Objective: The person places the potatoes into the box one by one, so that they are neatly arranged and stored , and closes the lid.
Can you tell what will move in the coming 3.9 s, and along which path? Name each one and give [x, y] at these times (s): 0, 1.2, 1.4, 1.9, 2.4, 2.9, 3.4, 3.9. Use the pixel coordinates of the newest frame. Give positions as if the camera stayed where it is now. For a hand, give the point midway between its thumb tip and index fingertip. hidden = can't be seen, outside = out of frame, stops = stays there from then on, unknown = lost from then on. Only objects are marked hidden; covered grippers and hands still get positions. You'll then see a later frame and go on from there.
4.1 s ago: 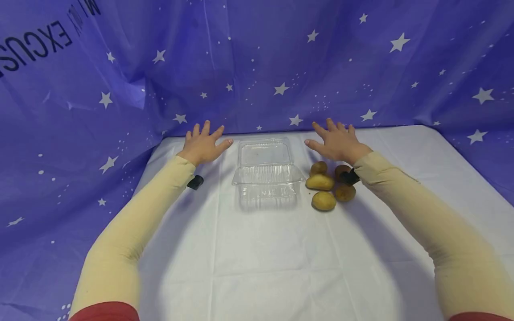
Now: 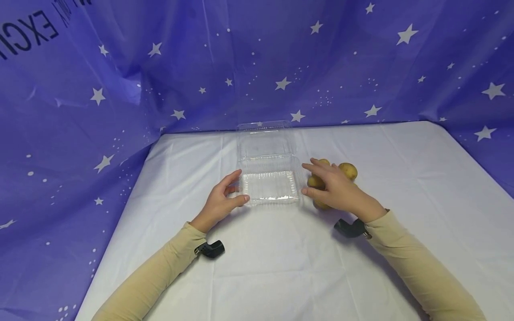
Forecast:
round brownish potato: [347, 172] [347, 172] [347, 172] [347, 172] [347, 172] [346, 171] [345, 167] [325, 162]
right hand: [302, 178] [343, 163] [343, 162] [343, 166] [346, 166] [343, 167] [341, 162] [323, 156]

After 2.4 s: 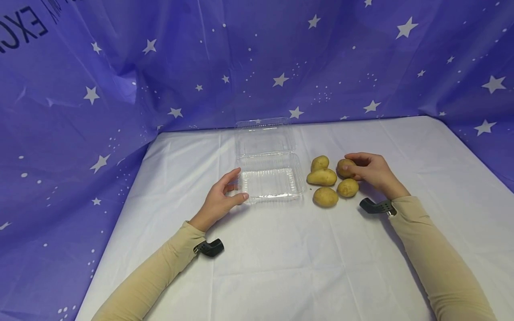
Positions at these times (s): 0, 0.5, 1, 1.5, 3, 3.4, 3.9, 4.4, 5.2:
round brownish potato: [346, 169] [346, 168] [344, 164] [324, 158] [256, 176] [253, 184] [253, 185] stops
right hand: [345, 162] [343, 163] [341, 159] [322, 153] [251, 172] [247, 181] [247, 182] [248, 185] [251, 181]

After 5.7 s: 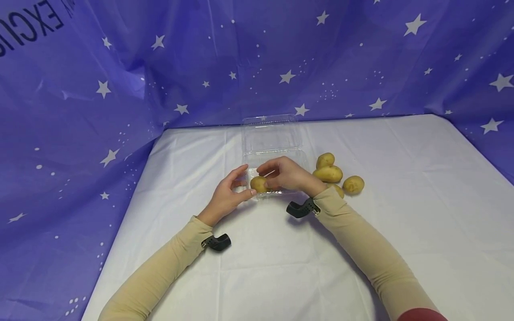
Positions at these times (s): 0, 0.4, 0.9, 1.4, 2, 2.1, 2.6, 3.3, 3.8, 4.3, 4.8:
small oval yellow potato: [353, 185] [353, 185] [353, 185] [353, 185] [353, 185] [353, 185] [353, 186] [352, 185] [352, 184] [353, 181] [354, 175]
right hand: [260, 179] [268, 170] [316, 153] [357, 159] [362, 168] [360, 171] [351, 183] [351, 185] [349, 183] [351, 180] [353, 174]

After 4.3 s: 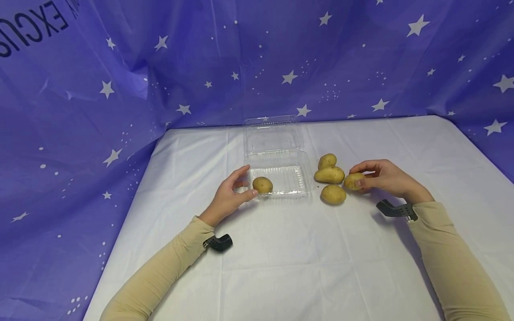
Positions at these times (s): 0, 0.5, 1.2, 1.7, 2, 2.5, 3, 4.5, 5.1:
small oval yellow potato: [355, 182] [357, 176] [326, 163] [292, 162] [277, 163] [267, 167] [262, 168] stops
right hand: [353, 181] [356, 175] [324, 161] [289, 159] [274, 160] [262, 163] [256, 165] [265, 164] [305, 148]

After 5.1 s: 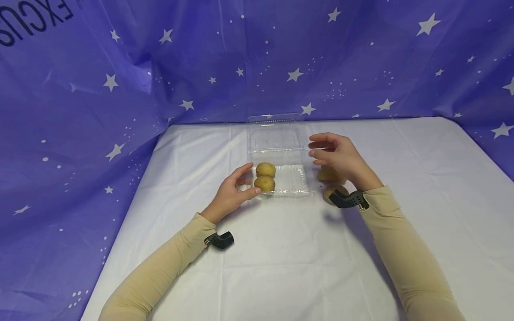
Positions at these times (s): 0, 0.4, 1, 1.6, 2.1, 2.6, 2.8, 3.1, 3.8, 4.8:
long yellow potato: [331, 176] [331, 176] [331, 176] [333, 174] [332, 174] [332, 174] [332, 174] [332, 173] [330, 163] [296, 157]
right hand: [309, 147] [345, 151] [349, 156] [340, 169] [334, 171] [333, 172] [333, 172] [334, 171] [333, 161] [298, 155]

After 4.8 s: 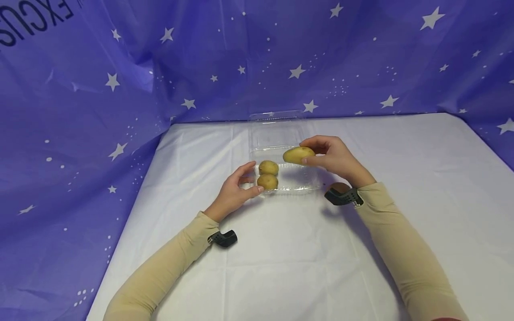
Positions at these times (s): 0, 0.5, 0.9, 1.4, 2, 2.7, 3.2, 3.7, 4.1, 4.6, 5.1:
long yellow potato: [299, 155] [286, 162] [284, 166] [284, 168] [283, 174] [288, 176] stops
right hand: [301, 153] [288, 159] [286, 164] [285, 166] [287, 168] [313, 152] [340, 177] [337, 185] [335, 191] [335, 192] [332, 185]

